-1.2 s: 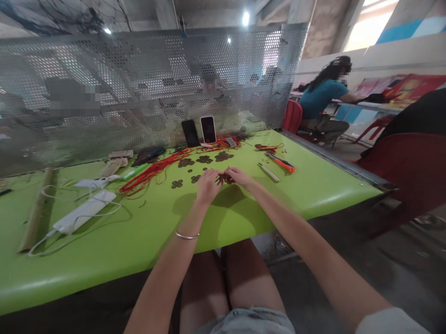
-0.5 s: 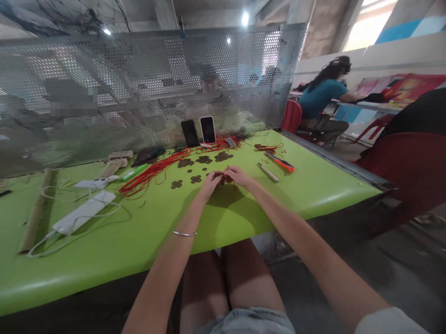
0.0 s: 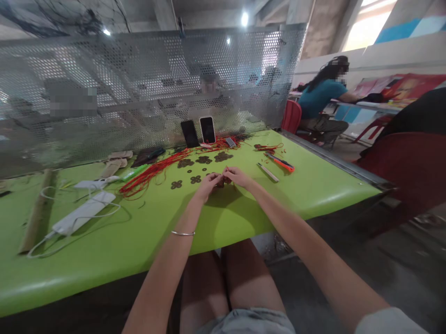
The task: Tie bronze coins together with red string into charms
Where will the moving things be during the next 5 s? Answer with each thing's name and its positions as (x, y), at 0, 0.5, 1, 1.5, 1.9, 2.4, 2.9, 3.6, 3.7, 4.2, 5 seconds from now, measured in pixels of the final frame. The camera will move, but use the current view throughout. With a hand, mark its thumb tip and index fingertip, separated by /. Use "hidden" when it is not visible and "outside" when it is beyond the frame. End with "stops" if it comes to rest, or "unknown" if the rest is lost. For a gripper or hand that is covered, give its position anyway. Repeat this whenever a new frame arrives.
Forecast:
bronze coin charm with red string: (224, 181) (222, 183) (225, 185) (214, 181) (207, 185) (209, 186) (208, 187) (208, 185) (208, 185) (211, 185) (215, 182)
left hand: (225, 176)/(223, 179) (224, 176)/(224, 180) (225, 179)/(226, 184) (215, 175)/(217, 181) (209, 180)/(210, 185) (212, 182)/(213, 186) (208, 179)/(210, 183) (210, 180)/(212, 183) (211, 181)/(214, 184) stops
right hand: (223, 174)/(225, 179) (224, 174)/(225, 180) (224, 175)/(225, 179) (216, 175)/(216, 179) (209, 179)/(212, 184) (212, 181)/(215, 185) (213, 185)/(212, 190) (211, 187)/(217, 192) (211, 185)/(217, 192) (213, 178)/(217, 186) (212, 173)/(215, 181)

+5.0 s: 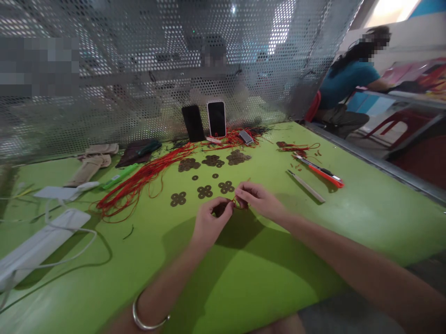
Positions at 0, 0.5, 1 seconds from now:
right hand: (235, 191)/(237, 201) (231, 201)/(228, 198) (231, 203)/(229, 201)

